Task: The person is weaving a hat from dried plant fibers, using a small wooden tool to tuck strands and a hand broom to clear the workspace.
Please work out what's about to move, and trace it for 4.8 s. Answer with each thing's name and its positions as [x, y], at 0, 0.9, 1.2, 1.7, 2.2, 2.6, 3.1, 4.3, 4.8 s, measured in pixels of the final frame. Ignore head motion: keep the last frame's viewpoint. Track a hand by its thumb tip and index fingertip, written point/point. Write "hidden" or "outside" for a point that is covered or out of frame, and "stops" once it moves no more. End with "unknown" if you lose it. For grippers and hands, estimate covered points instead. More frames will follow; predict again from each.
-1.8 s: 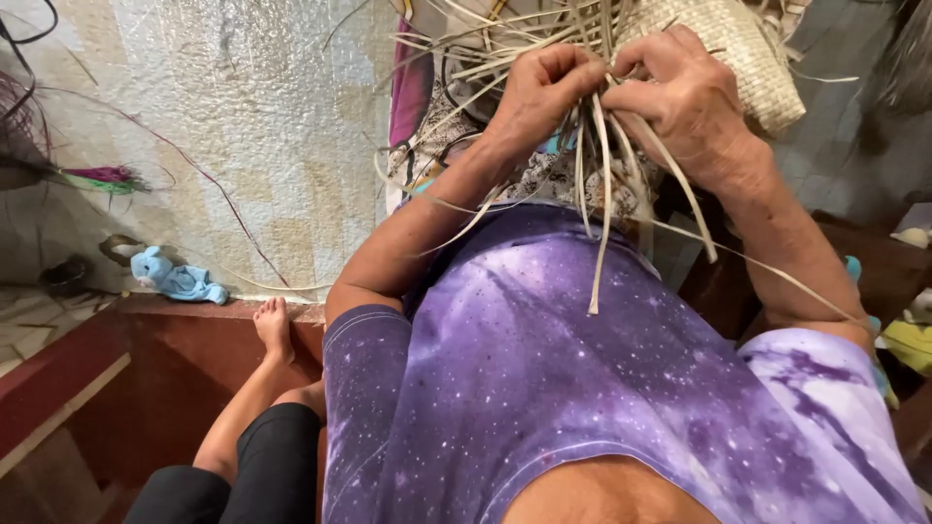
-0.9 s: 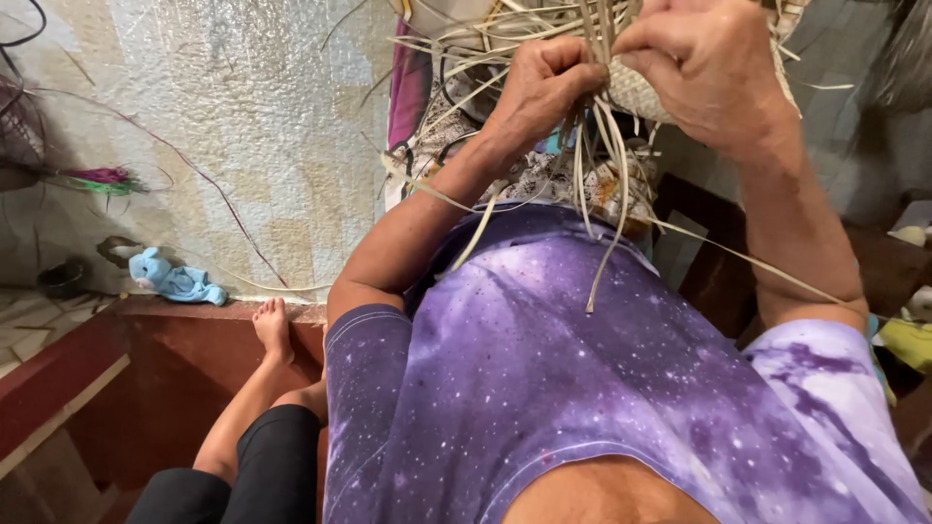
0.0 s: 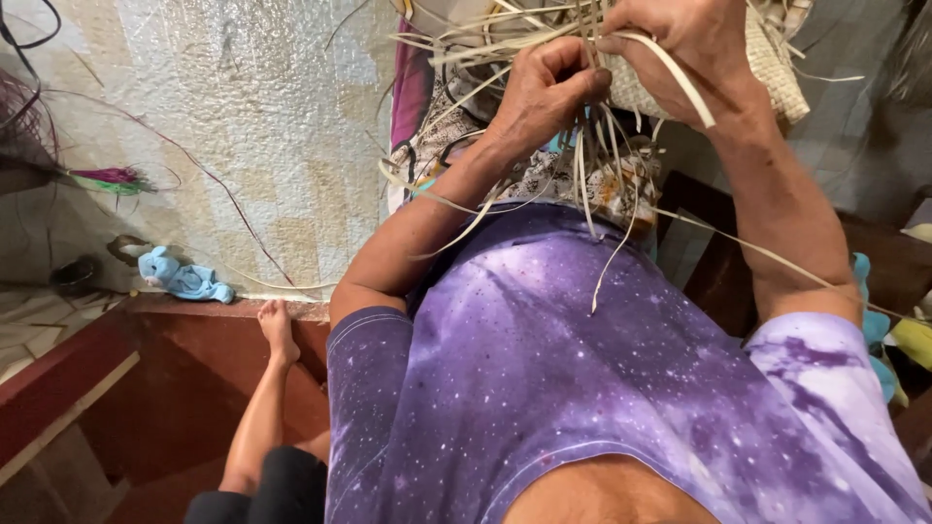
partly woven straw hat: [677, 51] [695, 48] [696, 44] [701, 29] [695, 21] [671, 54] [687, 52] [680, 51] [690, 52]
left hand: [606, 76]/[594, 88] [612, 74]/[585, 88] [609, 78]/[597, 63] [608, 70]/[600, 52] [609, 67]/[581, 83] [613, 79]/[578, 93] [589, 102]/[575, 111] [597, 94]/[598, 80] [595, 83]/[594, 82]
right hand: [590, 42]/[607, 38] [610, 117]/[628, 121] [636, 104]/[622, 124] [606, 74]/[605, 55] [603, 87]/[625, 85] [648, 69]/[649, 16] [642, 78]/[642, 39] [601, 56]/[612, 59] [586, 69]/[599, 67]

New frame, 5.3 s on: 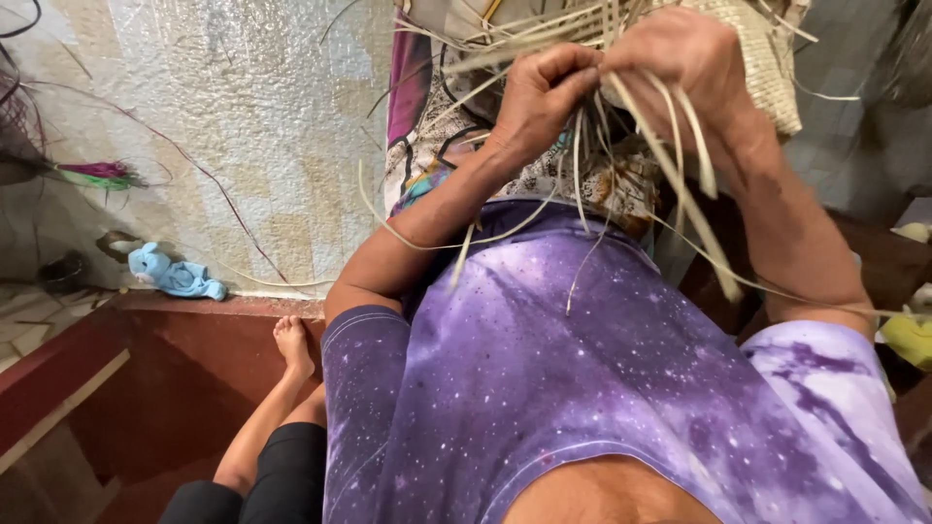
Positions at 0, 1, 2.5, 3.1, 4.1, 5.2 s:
partly woven straw hat: [692, 44] [676, 69] [711, 46] [717, 57] [690, 66] [707, 52]
left hand: [602, 76]/[608, 69] [612, 70]/[609, 87] [618, 74]/[603, 90] [617, 77]/[609, 88] [608, 74]/[606, 85] [619, 75]/[603, 94]
right hand: [598, 62]/[603, 64] [603, 66]/[623, 50] [618, 82]/[625, 77] [620, 16]/[605, 40] [615, 46]/[617, 51] [648, 118]/[631, 141]

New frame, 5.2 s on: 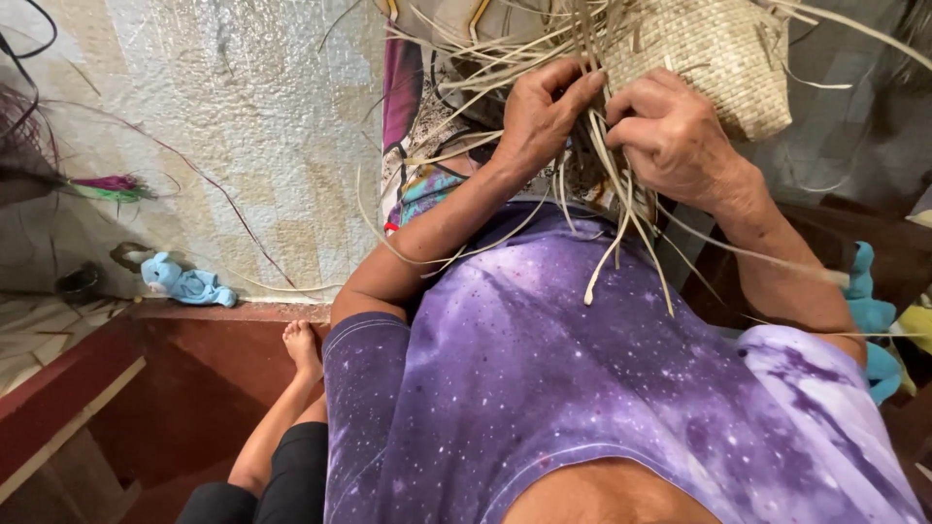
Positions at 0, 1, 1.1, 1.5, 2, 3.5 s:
partly woven straw hat: [684, 51] [692, 34] [690, 34] [664, 56] [659, 63] [693, 13]
left hand: [599, 76]/[585, 96] [596, 81]/[592, 63] [595, 78]/[589, 70] [590, 45]/[571, 88] [570, 85]/[563, 91] [599, 70]/[585, 87]
right hand: [629, 118]/[614, 141] [608, 73]/[586, 56] [604, 76]/[591, 70] [619, 69]/[630, 15] [620, 65]/[624, 15] [728, 32]/[674, 34]

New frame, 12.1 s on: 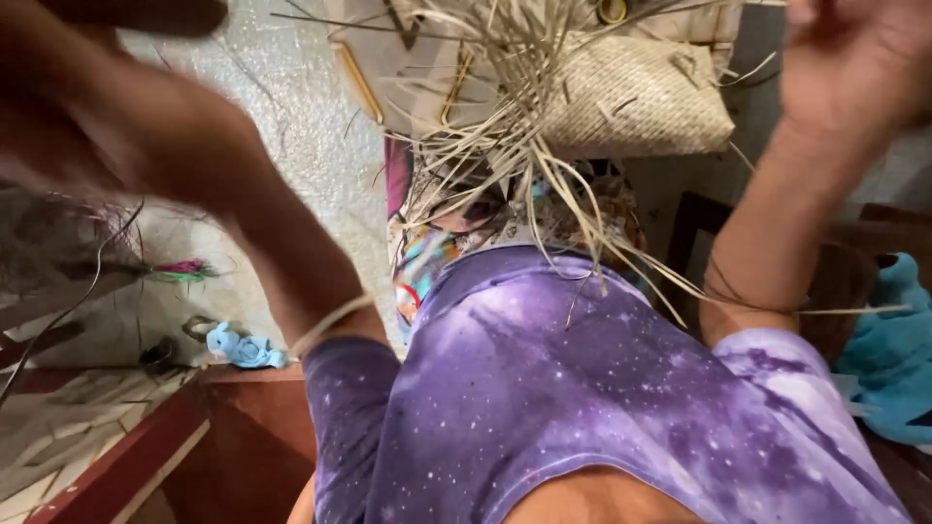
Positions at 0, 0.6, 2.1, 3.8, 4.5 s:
wooden-handled tool: [153, 17] [527, 124] [458, 133] [473, 178] [512, 111]
single dried fiber strip: [342, 22] [411, 150] hidden hidden [481, 157]
left hand: outside/[156, 24] [516, 184]/[504, 152] [463, 190]/[452, 184] [438, 249]/[452, 244] [509, 156]/[482, 171]
right hand: outside [530, 158]/[538, 148] [713, 55]/[713, 71] unknown

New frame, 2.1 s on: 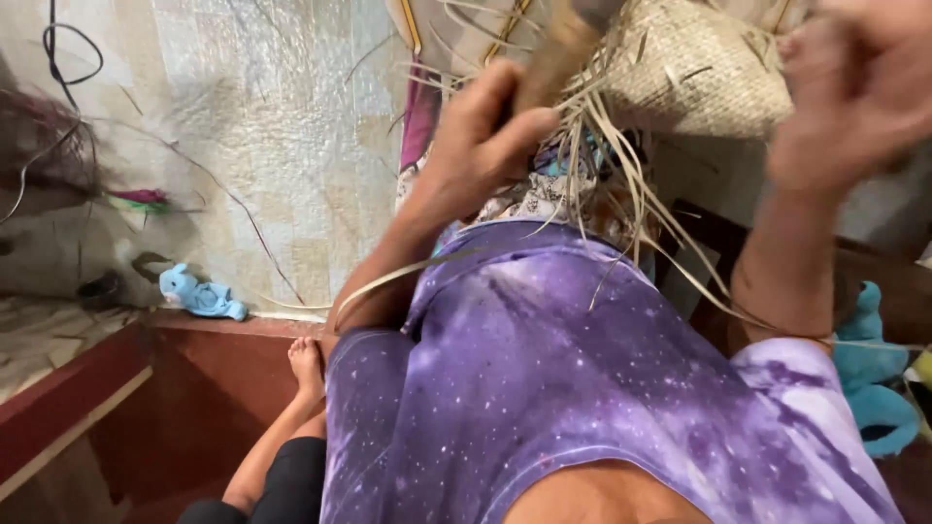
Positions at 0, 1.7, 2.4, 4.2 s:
wooden-handled tool: [561, 51] [604, 86] [611, 43] [633, 40]
left hand: [554, 116]/[535, 111] [550, 160]/[548, 167] [597, 93]/[556, 109] [621, 83]/[575, 101]

